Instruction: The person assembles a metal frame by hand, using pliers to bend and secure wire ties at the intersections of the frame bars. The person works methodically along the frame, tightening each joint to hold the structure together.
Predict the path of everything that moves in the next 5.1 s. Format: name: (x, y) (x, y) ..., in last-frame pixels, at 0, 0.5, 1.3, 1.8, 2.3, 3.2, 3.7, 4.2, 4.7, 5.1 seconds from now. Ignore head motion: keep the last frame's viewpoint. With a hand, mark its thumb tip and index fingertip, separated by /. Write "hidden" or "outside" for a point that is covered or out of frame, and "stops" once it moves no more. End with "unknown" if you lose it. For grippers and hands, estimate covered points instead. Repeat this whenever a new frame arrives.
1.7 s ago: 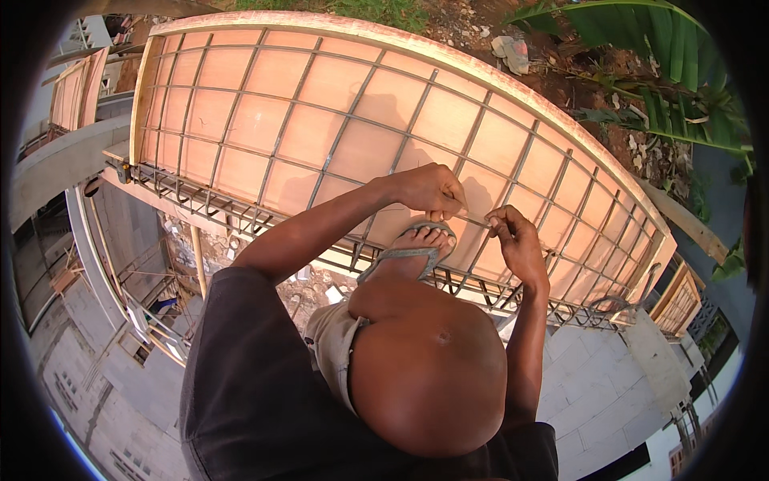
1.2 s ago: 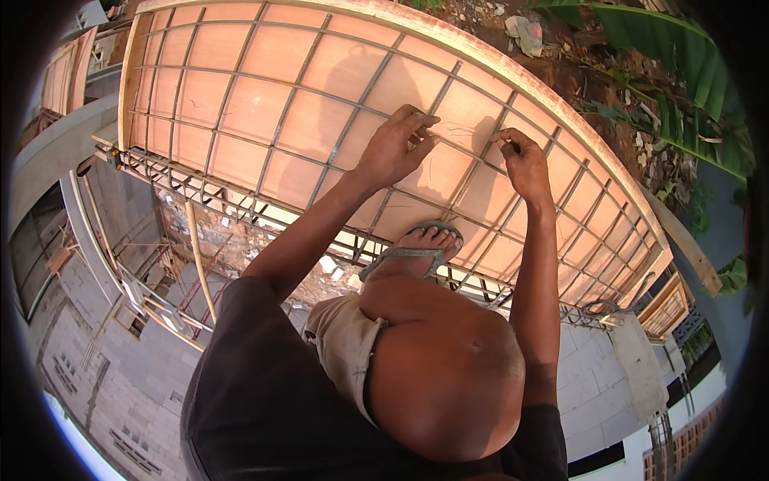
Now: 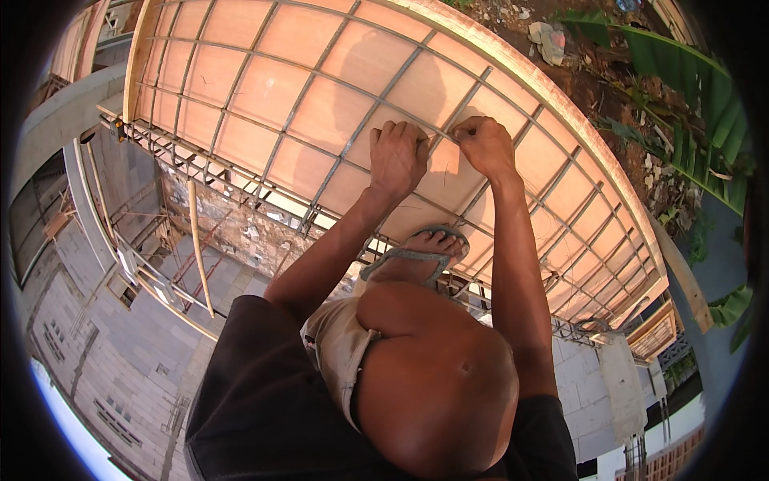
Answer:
metal pliers: hidden hidden hidden hidden hidden hidden hidden hidden (576, 275) (488, 176)
thin tie wire: (445, 135) (450, 145) (451, 148) (454, 140) (475, 134) (483, 148) (477, 147) (479, 147) (480, 146) (462, 142)
left hand: (424, 144)/(418, 144) (452, 156)/(453, 145) (452, 149)/(455, 137) (453, 149)/(453, 137) (464, 137)/(456, 136) (430, 128)/(433, 122) (432, 127)/(434, 121) (437, 129)/(439, 125) (434, 135)/(437, 127) (440, 135)/(439, 128)
right hand: (463, 135)/(456, 133) (466, 144)/(457, 135) (461, 180)/(452, 160) (466, 131)/(468, 127) (457, 136)/(465, 143) (525, 263)/(551, 266) (519, 277)/(527, 274) (470, 307)/(475, 290) (559, 304)/(549, 274) (498, 188)/(497, 180)

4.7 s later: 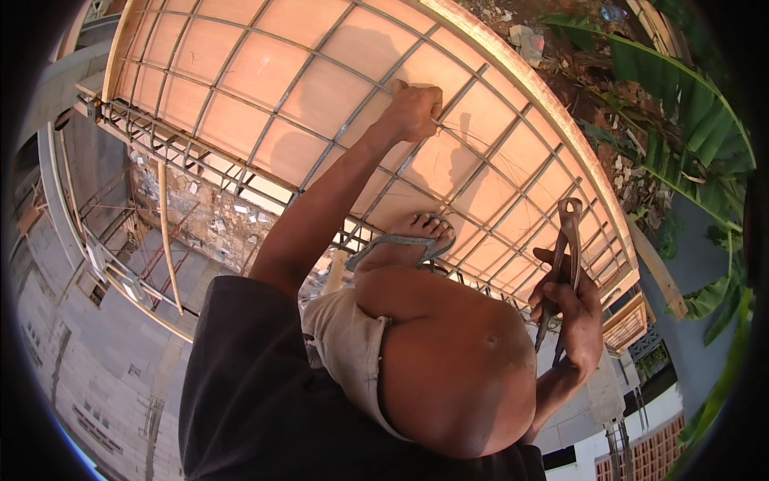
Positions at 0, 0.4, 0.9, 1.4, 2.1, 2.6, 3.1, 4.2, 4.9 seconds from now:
metal pliers: (567, 259) (459, 163) (445, 156) (425, 174) (448, 178) (430, 83) (482, 127) (488, 118) (480, 77)
thin tie wire: (471, 138) (454, 133) (446, 125) hidden hidden hidden hidden hidden hidden
left hand: (426, 125)/(430, 117) (431, 126)/(432, 118) (429, 127)/(432, 118) (431, 145)/(452, 116) (471, 168)/(486, 147) (481, 103)/(454, 102) (516, 138)/(511, 119) (513, 141)/(501, 106) (510, 102)/(492, 88)
right hand: (553, 285)/(540, 259) (488, 178)/(486, 171) (471, 175)/(480, 167) (431, 164)/(438, 174) (469, 167)/(468, 175) (504, 156)/(553, 109) (570, 93)/(558, 114) (522, 97)/(491, 72) (509, 41)/(485, 29)

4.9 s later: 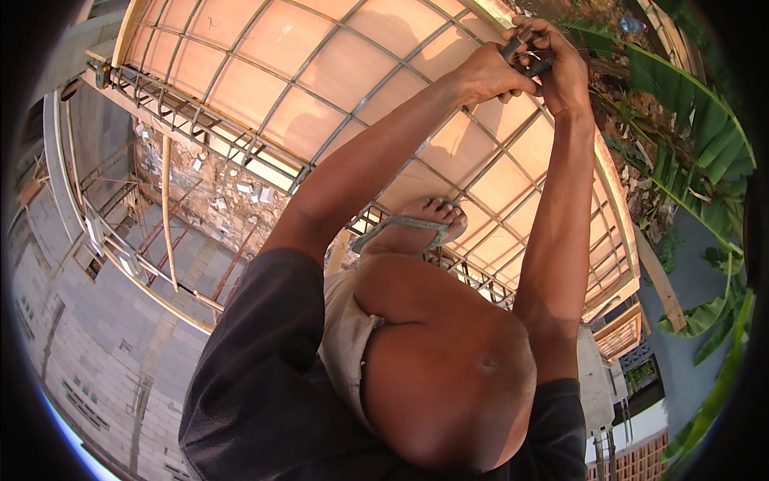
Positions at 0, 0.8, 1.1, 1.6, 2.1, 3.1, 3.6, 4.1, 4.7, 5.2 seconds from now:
metal pliers: (517, 60) (525, 92) (531, 85) (539, 234) (525, 266) (543, 226) stops
thin tie wire: hidden hidden hidden hidden hidden (544, 198) (526, 209) (533, 207) (548, 188) (543, 164)
left hand: (536, 93)/(519, 78) (535, 101)/(520, 82) (535, 104)/(525, 86) (516, 221)/(521, 214) (506, 251)/(507, 244) (523, 215)/(521, 214) (514, 207)/(513, 203) (525, 204)/(515, 202) (550, 195)/(547, 194) (527, 167)/(526, 162)
right hand: (542, 33)/(519, 19) (567, 56)/(553, 70) (586, 59)/(566, 72) (599, 239)/(586, 247) (562, 286)/(544, 254) (522, 263)/(518, 267) (554, 281)/(559, 279) (542, 240)/(543, 231) (559, 213)/(566, 198) (554, 173)/(548, 170)

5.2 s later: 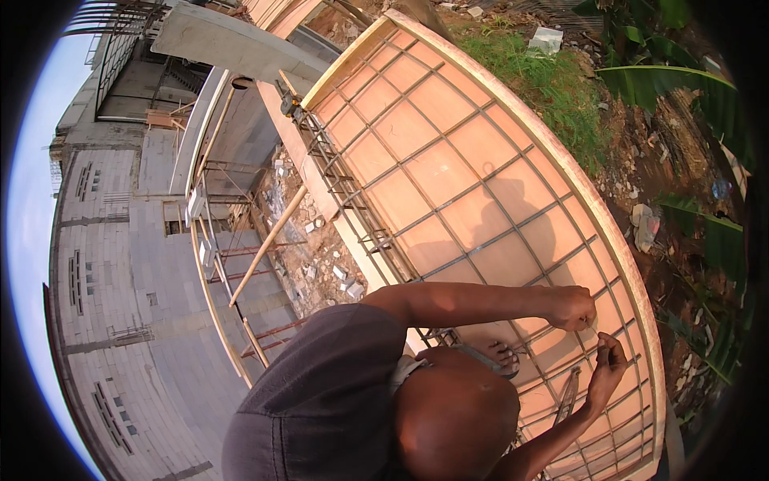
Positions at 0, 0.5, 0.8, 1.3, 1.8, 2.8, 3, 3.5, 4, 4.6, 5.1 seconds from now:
thin tie wire: (596, 332) (618, 296) (617, 303) (611, 297) (608, 291) (608, 288) (606, 287) (606, 286) (607, 288) (608, 287) (606, 295)
left hand: (582, 332)/(584, 328) (600, 298)/(606, 272) (591, 306)/(585, 294) (590, 307)/(587, 296) (591, 308)/(587, 296) (593, 286)/(595, 272) (591, 286)/(594, 270) (591, 287)/(597, 273) (595, 285)/(594, 277) (597, 291)/(596, 286) (609, 290)/(610, 285)
right hand: (603, 340)/(599, 338) (628, 324)/(627, 314) (629, 321)/(630, 311) (625, 313)/(623, 304) (620, 306)/(620, 295) (621, 306)/(620, 297) (620, 305)/(619, 296) (620, 304)/(619, 295) (621, 300)/(620, 294) (617, 291)/(611, 292) (601, 313)/(602, 301)

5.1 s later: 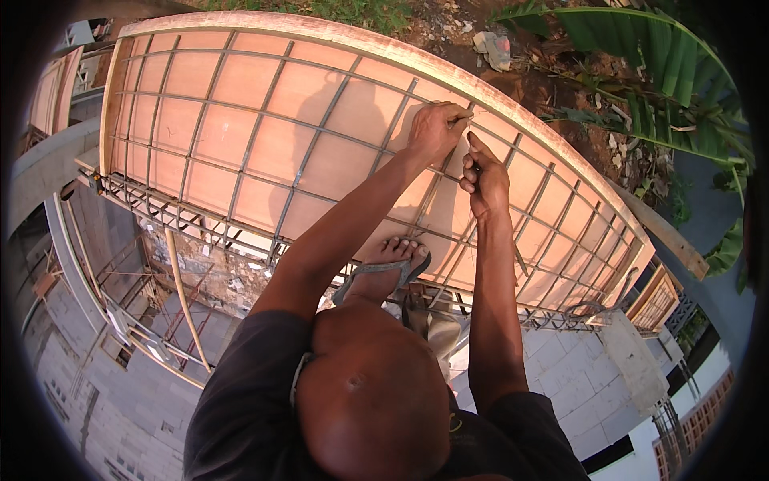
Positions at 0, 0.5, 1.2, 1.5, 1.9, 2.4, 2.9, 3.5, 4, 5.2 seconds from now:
metal pliers: (518, 255) (518, 255) hidden hidden hidden (503, 238) (479, 210) (495, 157) (493, 160) (466, 166)
thin tie wire: (469, 129) (459, 146) (475, 120) (468, 120) (490, 129) (492, 132) (490, 127) (485, 128) (472, 120) hidden
right hand: (474, 150)/(468, 137) (456, 155)/(451, 147) (473, 123)/(480, 124) (470, 121)/(473, 125) (482, 137)/(476, 147) (506, 254)/(515, 241) (472, 242)/(479, 222) (509, 178)/(500, 168) (501, 160)/(503, 166) (478, 161)/(447, 172)

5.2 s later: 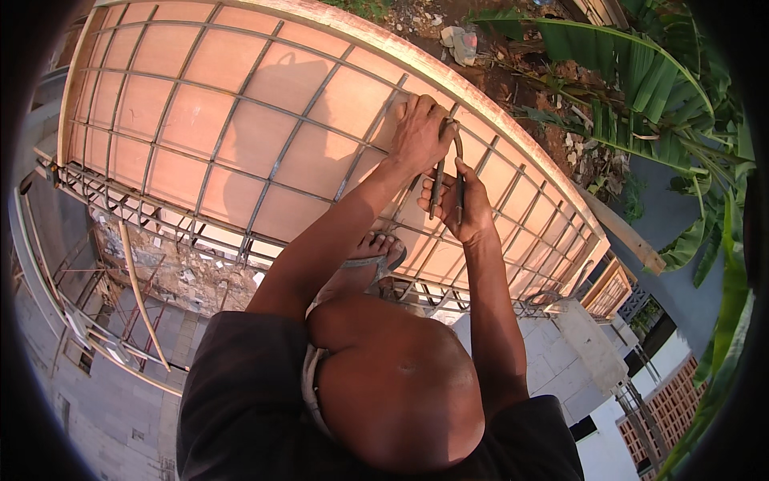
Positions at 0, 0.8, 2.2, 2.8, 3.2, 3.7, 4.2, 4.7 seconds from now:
metal pliers: (449, 166) (459, 214) (473, 248) stops
thin tie wire: hidden (389, 180) (486, 186) (483, 157) (480, 146) (481, 150) (483, 149) (487, 153)
left hand: (445, 127)/(443, 119) (446, 137)/(440, 144) (492, 167)/(489, 165) (468, 138)/(470, 132) (469, 132)/(473, 127) (478, 136)/(479, 125) (479, 136)/(482, 129) (491, 147)/(495, 141)
right hand: (458, 160)/(427, 169) (454, 224)/(450, 215) (493, 196)/(488, 190) (495, 175)/(491, 173) (486, 160)/(480, 161) (485, 157)/(481, 159) stops

